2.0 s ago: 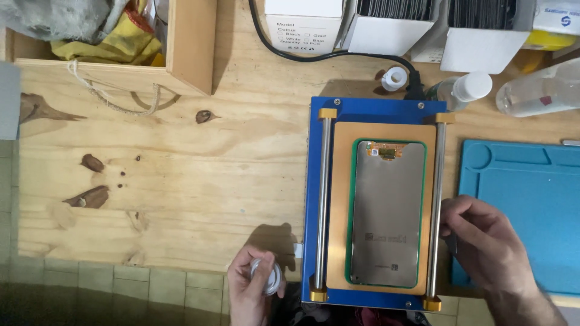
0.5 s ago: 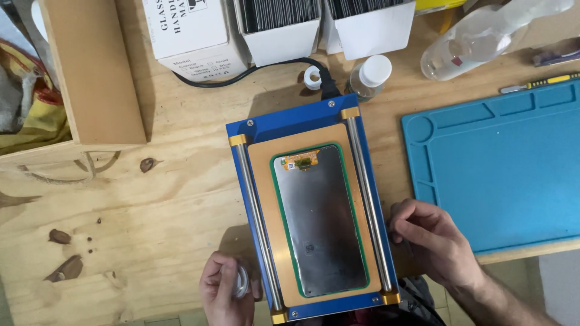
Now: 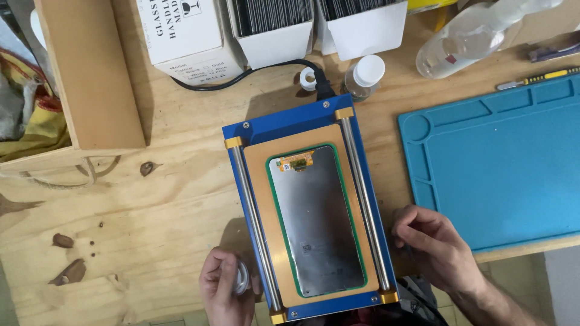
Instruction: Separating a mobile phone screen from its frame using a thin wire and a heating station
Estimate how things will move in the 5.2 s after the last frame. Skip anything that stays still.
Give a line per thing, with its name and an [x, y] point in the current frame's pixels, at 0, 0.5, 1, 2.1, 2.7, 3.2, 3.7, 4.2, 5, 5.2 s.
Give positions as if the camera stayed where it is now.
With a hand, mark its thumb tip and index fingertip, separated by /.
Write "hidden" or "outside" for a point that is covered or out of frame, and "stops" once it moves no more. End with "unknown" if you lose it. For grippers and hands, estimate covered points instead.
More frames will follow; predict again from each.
small white spool of cutting wire: [237, 278] [237, 274] [239, 270] [238, 261] [240, 274] [244, 282] [240, 291] [243, 300] [237, 309] [235, 313]
thin metal rod wire handle: [409, 250] [412, 256] [415, 263] [423, 277] [433, 260] [431, 240] [422, 236] [418, 233] [407, 226] [404, 223]
left hand: [230, 258]/[236, 267] [230, 254]/[236, 264] [234, 252]/[241, 256] [233, 250]/[241, 246] [240, 248]/[246, 259] [247, 254]/[252, 265] [242, 266]/[252, 273] [244, 271]/[254, 282] [238, 283]/[249, 292] [235, 286]/[246, 294]
right hand: [402, 228]/[401, 239] [405, 234]/[403, 242] [409, 240]/[408, 248] [417, 255]/[416, 264] [430, 235]/[430, 246] [428, 214]/[428, 225] [420, 210]/[421, 224] [416, 207]/[415, 219] [403, 199]/[401, 211] [400, 197]/[400, 210]

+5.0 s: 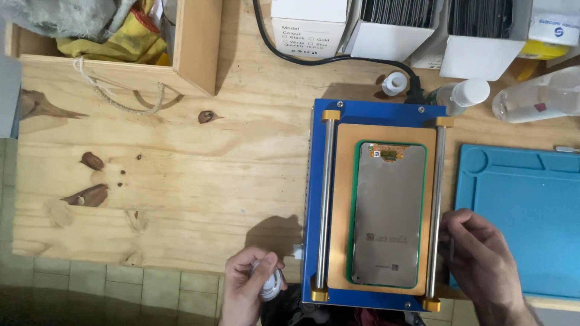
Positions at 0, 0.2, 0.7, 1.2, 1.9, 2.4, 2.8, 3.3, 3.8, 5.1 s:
small white spool of cutting wire: [267, 281] [264, 284] [258, 289] [242, 279] [240, 229] [265, 233] [271, 228] [277, 221] [279, 231] [260, 267]
thin metal rod wire handle: [451, 248] [451, 245] [454, 236] [452, 237] [451, 257] [455, 271] [455, 275] [457, 289] [455, 292] [462, 254]
left hand: [274, 256]/[281, 268] [270, 257]/[277, 268] [262, 263]/[269, 272] [239, 259]/[244, 261] [236, 222]/[227, 213] [262, 226]/[255, 216] [276, 222]/[273, 212] [283, 213]/[283, 202] [286, 211]/[284, 218] [264, 246]/[267, 255]
right hand: [454, 222]/[449, 233] [453, 219]/[449, 231] [450, 212]/[450, 222] [447, 213]/[444, 221] [449, 231]/[444, 239] [453, 243]/[448, 254] [453, 253]/[449, 261] [457, 267]/[453, 274] [455, 269]/[455, 280] [460, 231]/[460, 242]

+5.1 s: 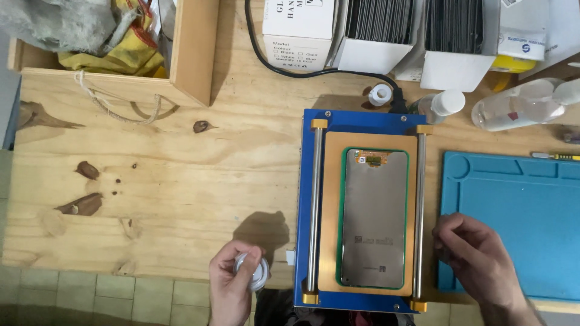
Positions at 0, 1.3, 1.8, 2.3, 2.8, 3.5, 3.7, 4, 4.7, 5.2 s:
small white spool of cutting wire: [253, 271] [227, 291] [248, 289] [250, 302] [239, 310] [231, 265] [235, 262] [244, 258] [265, 254] [276, 258]
thin metal rod wire handle: [448, 254] [445, 249] [447, 249] [445, 241] [440, 241] [439, 245] [440, 252] [445, 263] [445, 291] [453, 306]
left hand: [257, 250]/[260, 259] [231, 268]/[238, 276] [254, 271]/[259, 276] [255, 279]/[261, 286] [244, 288]/[249, 298] [223, 256]/[215, 256] [229, 254]/[217, 237] [237, 248]/[237, 237] [266, 243]/[268, 236] [276, 241]/[282, 237]
right hand: [445, 233]/[445, 243] [446, 228]/[443, 237] [448, 230]/[445, 239] [441, 218]/[439, 227] [429, 217]/[429, 226] [428, 221]/[427, 230] [430, 228]/[429, 237] [439, 237]/[436, 249] [446, 271]/[444, 280] [455, 281]/[449, 291]

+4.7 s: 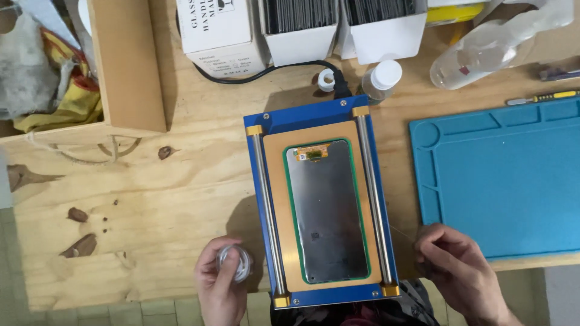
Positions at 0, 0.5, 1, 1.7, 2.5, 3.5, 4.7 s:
small white spool of cutting wire: [236, 264] [246, 266] [247, 255] [251, 268] [241, 292] [226, 311] [214, 257]
thin metal rod wire handle: [427, 266] [442, 279] [449, 287] [457, 247] [438, 228] [408, 220] [405, 241]
left hand: [235, 253]/[237, 245] [243, 250]/[251, 244] [242, 244]/[247, 236] [251, 250]/[255, 248] [239, 273]/[242, 269] [223, 295]/[224, 289] [206, 249]/[199, 248]
right hand: [426, 245]/[425, 255] [440, 253]/[436, 264] [446, 260]/[444, 270] [459, 223]/[457, 232] [437, 204]/[435, 215] [401, 198]/[401, 209] [398, 219]/[397, 228]

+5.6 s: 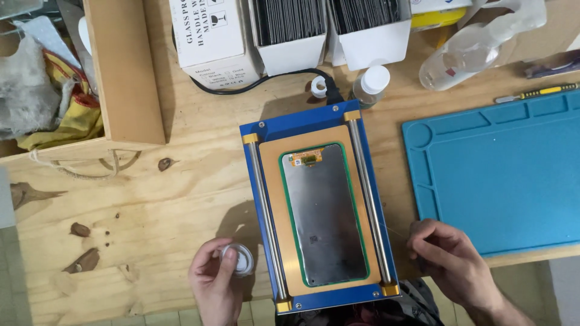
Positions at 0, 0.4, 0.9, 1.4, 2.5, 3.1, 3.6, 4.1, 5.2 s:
small white spool of cutting wire: [237, 260] [237, 254] [244, 262] [245, 265] [239, 302] [232, 313] [223, 313] [218, 298] [234, 272]
thin metal rod wire handle: [420, 264] [431, 270] [440, 272] [456, 251] [424, 232] [409, 223] [399, 225] [411, 247] [433, 277]
left hand: [235, 252]/[229, 241] [238, 247]/[236, 236] [240, 242]/[247, 246] [243, 246]/[248, 242] [235, 284]/[237, 280] [226, 296]/[228, 294] [214, 297]/[218, 295] [206, 284]/[211, 284] [226, 255]/[228, 257]
right hand: [416, 240]/[416, 251] [429, 249]/[428, 259] [438, 252]/[437, 262] [454, 228]/[453, 233] [419, 211]/[421, 222] [401, 203]/[403, 211] [389, 205]/[390, 215] [403, 219]/[402, 229] [430, 254]/[427, 261]

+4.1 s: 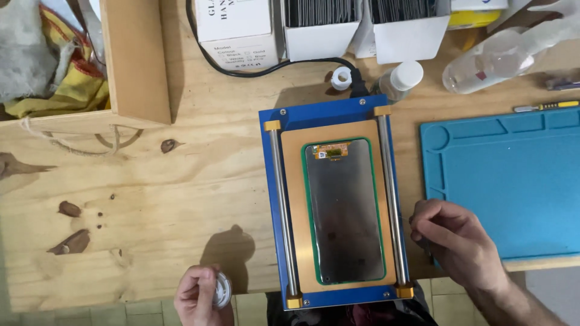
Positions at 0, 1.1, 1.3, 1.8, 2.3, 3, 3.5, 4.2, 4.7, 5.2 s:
small white spool of cutting wire: [219, 290] [240, 264] [244, 260] [258, 251] [263, 254] [255, 280] [248, 298] [240, 312] [234, 319] [221, 308]
thin metal rod wire handle: [429, 251] [443, 282] [444, 286] [445, 302] [453, 294] [446, 247] [441, 236] [425, 226] [417, 227] [416, 230]
left hand: [207, 274]/[213, 275] [233, 247]/[234, 248] [237, 242]/[237, 244] [254, 229]/[258, 232] [262, 231]/[266, 236] [253, 260]/[257, 260] [244, 278]/[249, 277] [232, 293]/[236, 292] [227, 302]/[232, 301] [210, 295]/[214, 296]
right hand: [422, 222]/[420, 232] [441, 259]/[438, 266] [446, 263]/[445, 273] [445, 274]/[444, 284] [455, 266]/[452, 274] [447, 226]/[443, 229] [439, 212]/[438, 218] [420, 202]/[416, 208] [407, 205]/[406, 215] [405, 209]/[405, 218]

